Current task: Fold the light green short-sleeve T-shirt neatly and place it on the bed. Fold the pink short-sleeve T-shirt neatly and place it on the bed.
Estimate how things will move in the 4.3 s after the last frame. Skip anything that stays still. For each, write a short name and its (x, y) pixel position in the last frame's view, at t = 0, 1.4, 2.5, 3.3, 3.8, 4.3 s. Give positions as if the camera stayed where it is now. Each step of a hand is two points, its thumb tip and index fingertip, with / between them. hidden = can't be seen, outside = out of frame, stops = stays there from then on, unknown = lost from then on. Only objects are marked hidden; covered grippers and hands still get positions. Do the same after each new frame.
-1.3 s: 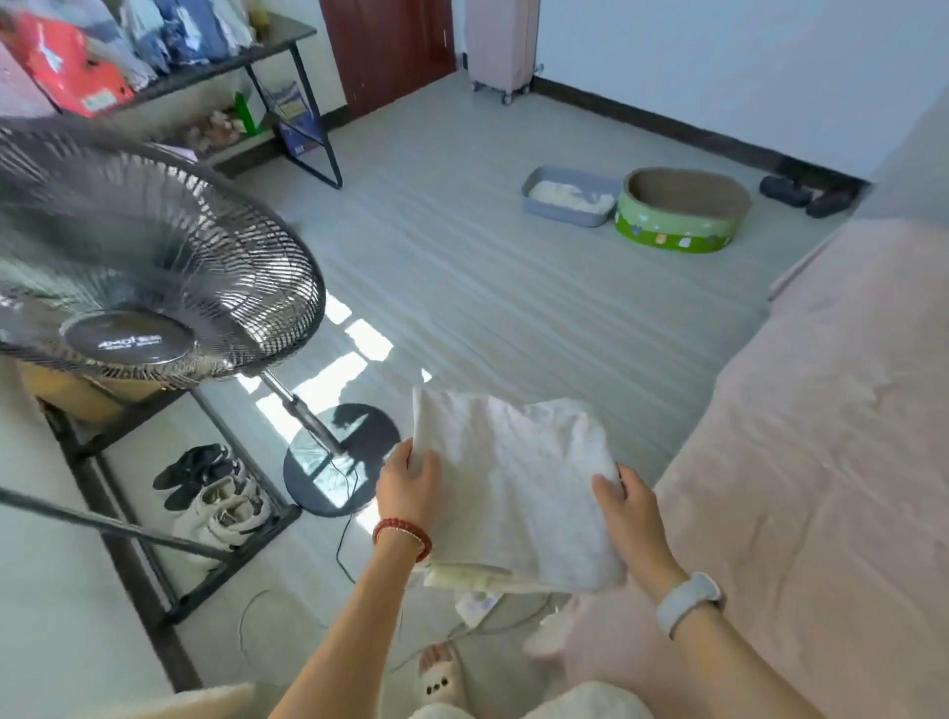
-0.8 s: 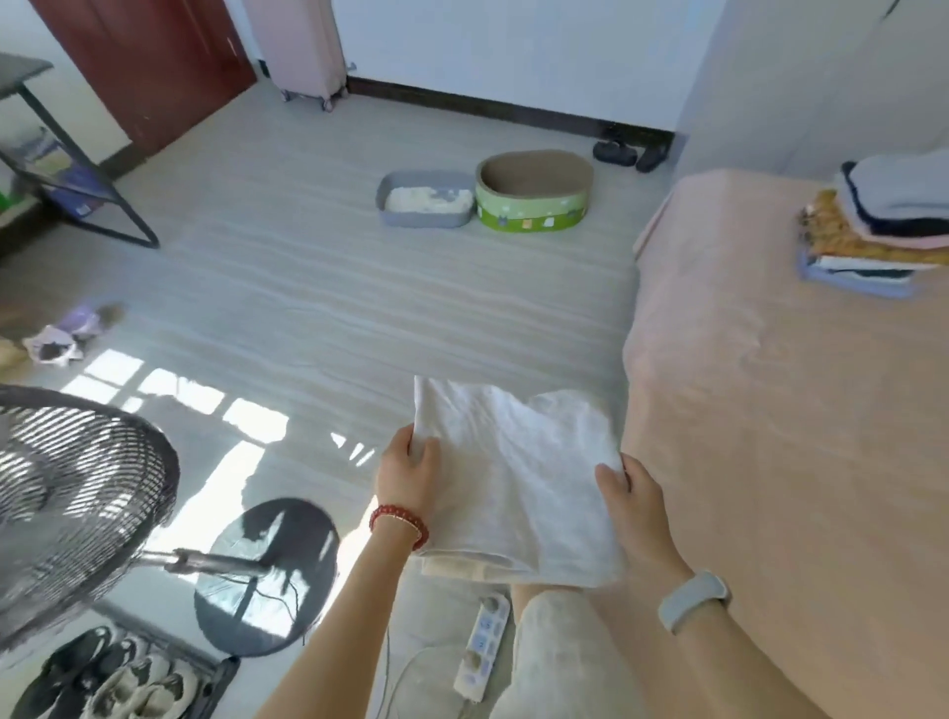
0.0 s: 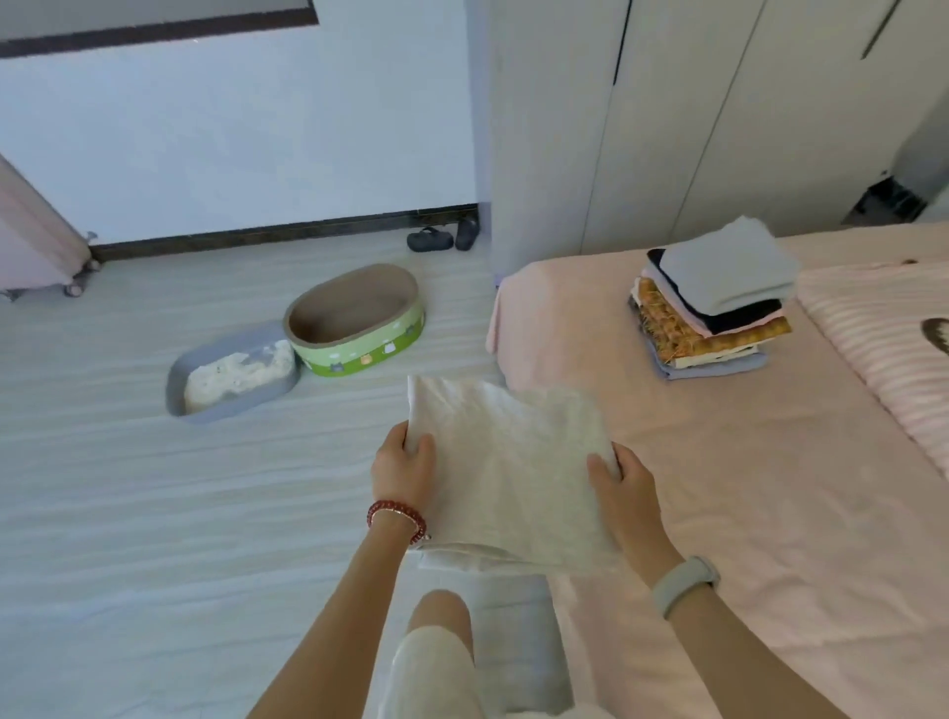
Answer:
light green T-shirt: (512, 471) (729, 269) (737, 251) stops
left hand: (421, 438)/(428, 446) (710, 215)/(711, 218) (745, 209)/(763, 209) outside unknown
right hand: (590, 454)/(586, 445) (773, 278)/(792, 286) (770, 264)/(783, 263) outside unknown

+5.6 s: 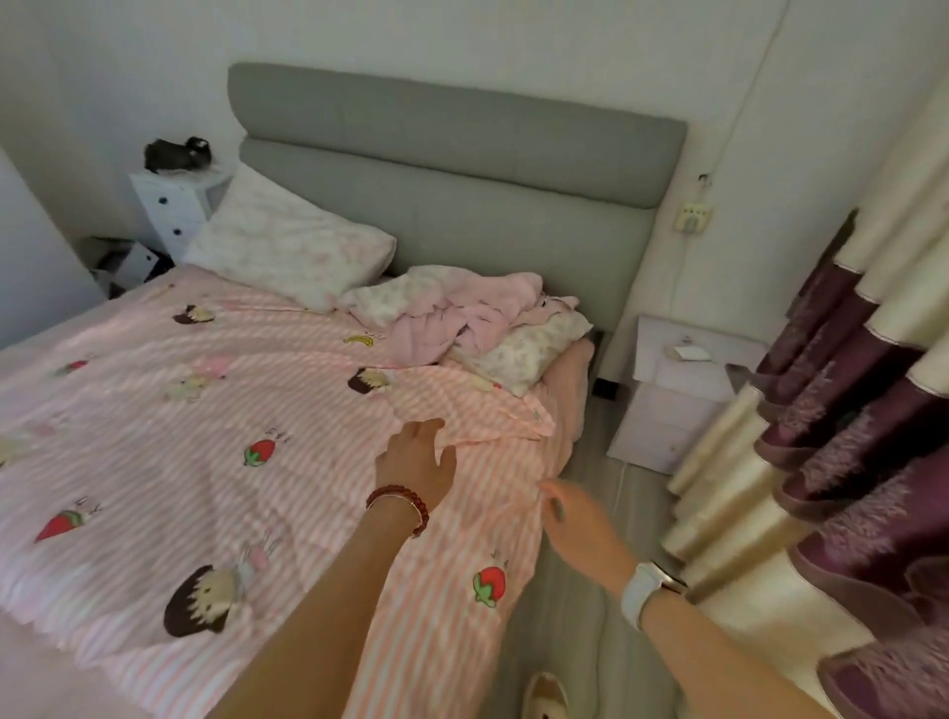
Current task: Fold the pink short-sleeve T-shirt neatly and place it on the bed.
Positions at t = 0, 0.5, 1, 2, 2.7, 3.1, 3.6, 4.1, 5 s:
pink printed T-shirt: (467, 311) (467, 311) (473, 304) (337, 447) (337, 500) (349, 474) (360, 454) (334, 468) (275, 277)
left hand: (450, 438)/(442, 414) (449, 368)/(434, 353) (435, 398)/(423, 392) (223, 389)/(232, 403) (325, 541)/(320, 538) (360, 476)/(359, 467) (483, 478)/(448, 443) (336, 404)/(342, 404) (45, 1)/(64, 25)
right hand: (541, 500)/(530, 480) (501, 338)/(505, 324) (483, 320)/(486, 308) (330, 384)/(313, 373) (430, 503)/(433, 495) (439, 461)/(437, 460) (475, 434)/(461, 430) (407, 444)/(408, 416) (264, 118)/(279, 136)

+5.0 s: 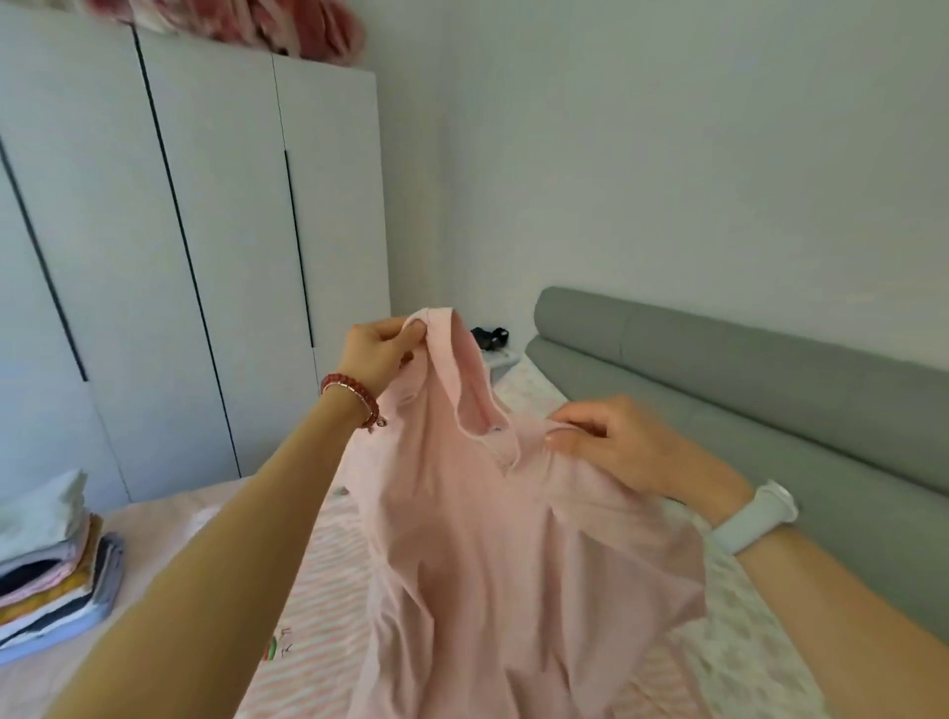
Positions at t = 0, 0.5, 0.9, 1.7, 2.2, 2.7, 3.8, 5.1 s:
pink printed T-shirt: (497, 571) (500, 529) (434, 559) (496, 556) (583, 517) (510, 506) outside outside
left hand: (422, 323)/(425, 341) (410, 269)/(396, 305) (433, 328)/(456, 339) (477, 382)/(461, 372) (589, 465)/(533, 412) (343, 196)/(370, 210) outside/(376, 704) outside
right hand: (543, 432)/(552, 446) (565, 396)/(568, 430) (486, 352)/(461, 290) (537, 265)/(543, 268) (634, 145)/(629, 150) (846, 146)/(812, 143) (529, 716)/(526, 697) outside

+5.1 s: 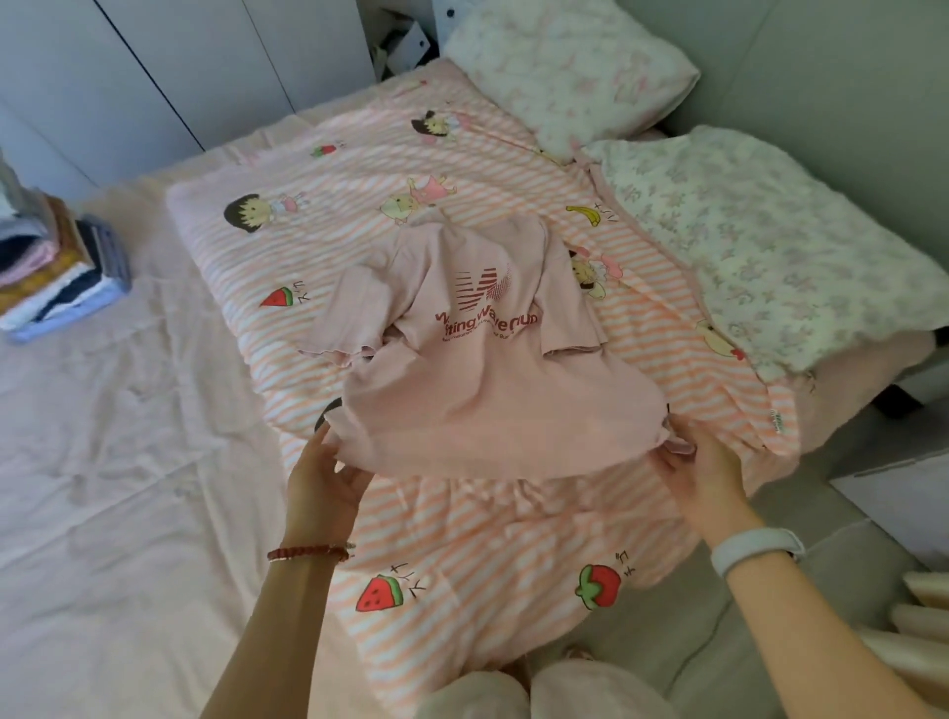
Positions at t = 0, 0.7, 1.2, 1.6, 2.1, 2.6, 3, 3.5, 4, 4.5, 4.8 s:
pink printed T-shirt: (482, 363) (508, 408) (512, 421) (510, 414) (506, 380) (507, 329) (515, 307) (533, 294) (525, 310) (514, 316) (503, 338)
left hand: (351, 443)/(356, 411) (316, 528)/(316, 518) (315, 600)/(333, 562) (450, 571)/(439, 529) (522, 386)/(512, 366) (580, 294)/(573, 291) (597, 247)/(596, 248) (613, 236)/(599, 230) (605, 216)/(596, 197) (484, 276)/(498, 298) (532, 264)/(521, 273)
right hand: (667, 426)/(662, 420) (766, 464)/(751, 439) (779, 516)/(750, 481) (696, 541)/(676, 505) (621, 356)/(618, 356) (644, 275)/(638, 277) (683, 229)/(685, 234) (672, 253)/(672, 259) (705, 237)/(707, 232) (562, 271)/(546, 269) (593, 306)/(589, 282)

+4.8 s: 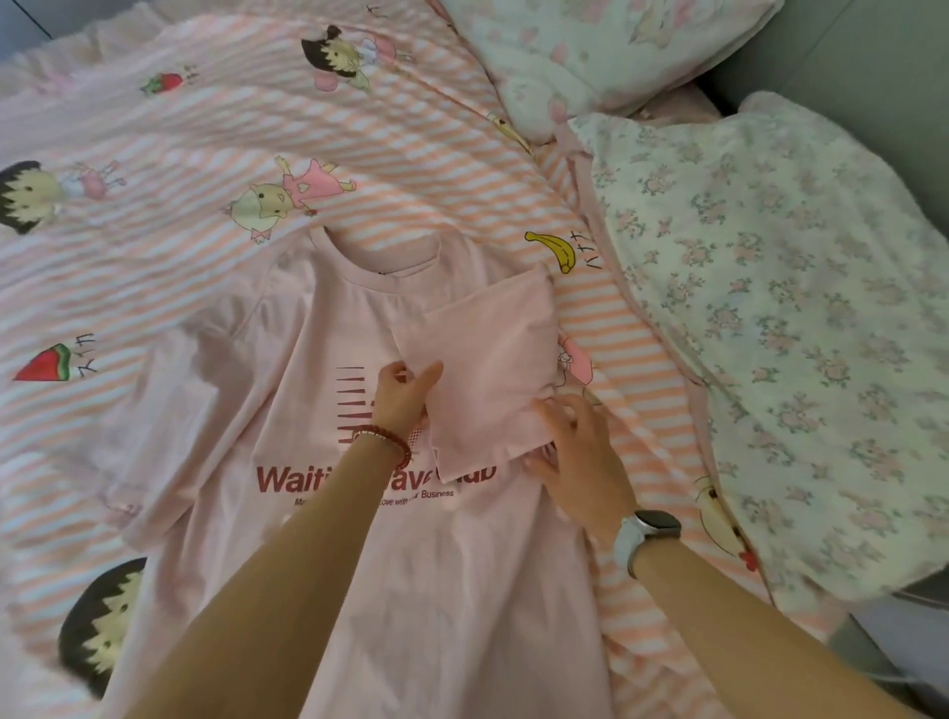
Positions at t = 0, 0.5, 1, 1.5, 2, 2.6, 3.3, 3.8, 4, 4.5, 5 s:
pink printed T-shirt: (378, 497) (408, 480) (388, 493) (386, 507) (369, 504) (372, 501) (334, 475) (354, 488) (335, 494) (345, 474) (373, 474)
left hand: (442, 363)/(430, 366) (524, 268)/(512, 276) (438, 353)/(420, 318) (405, 351)/(394, 341) (253, 393)/(216, 367) (122, 458)/(104, 472) (12, 405)/(26, 410) (123, 377)/(137, 368) (196, 400)/(202, 373) (266, 301)/(279, 296) (311, 342)/(307, 306)
right hand: (532, 450)/(532, 403) (571, 460)/(560, 424) (488, 500)/(476, 433) (449, 529)/(443, 497) (395, 493)/(413, 474) (311, 499)/(314, 459) (252, 477)/(243, 436) (318, 382)/(304, 398) (312, 392)/(312, 386) (363, 336)/(372, 326) (357, 404)/(363, 360)

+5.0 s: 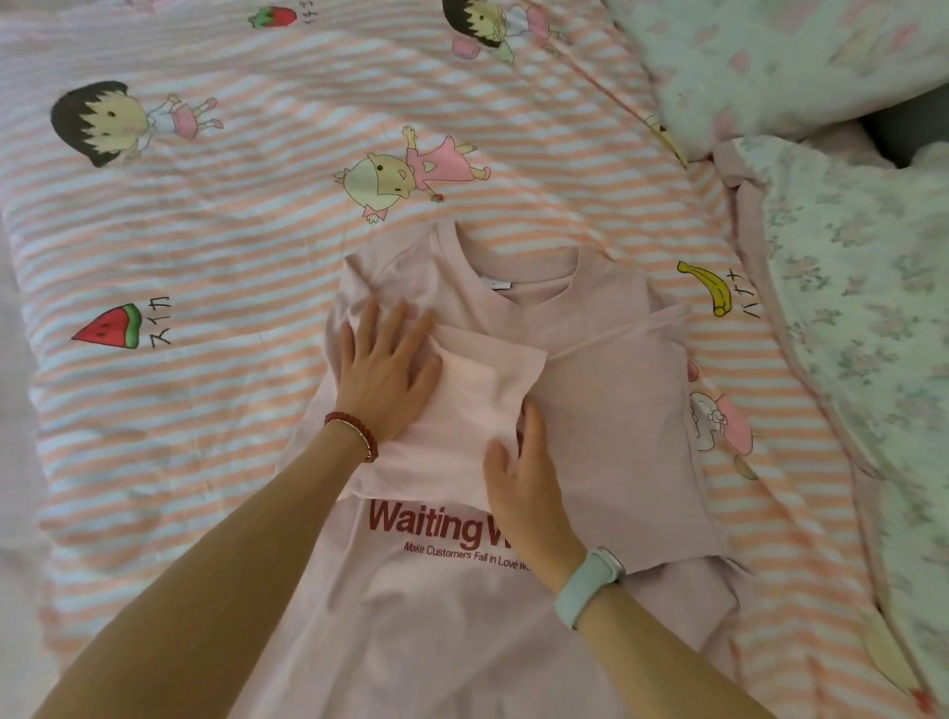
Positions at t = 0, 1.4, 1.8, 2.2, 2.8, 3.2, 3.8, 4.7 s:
pink printed T-shirt: (497, 526) (469, 711) outside (465, 659) (468, 709) (472, 716) outside (482, 686)
left hand: (437, 356)/(426, 308) (300, 635)/(344, 615) (358, 582)/(352, 548) (370, 466)/(372, 422) (254, 463)/(272, 433) outside outside/(339, 688) (306, 496)/(307, 518)
right hand: (492, 443)/(502, 390) (667, 696)/(623, 671) (630, 677)/(640, 678) (619, 508)/(615, 457) (787, 562)/(766, 513) outside outside (548, 627)/(548, 560)

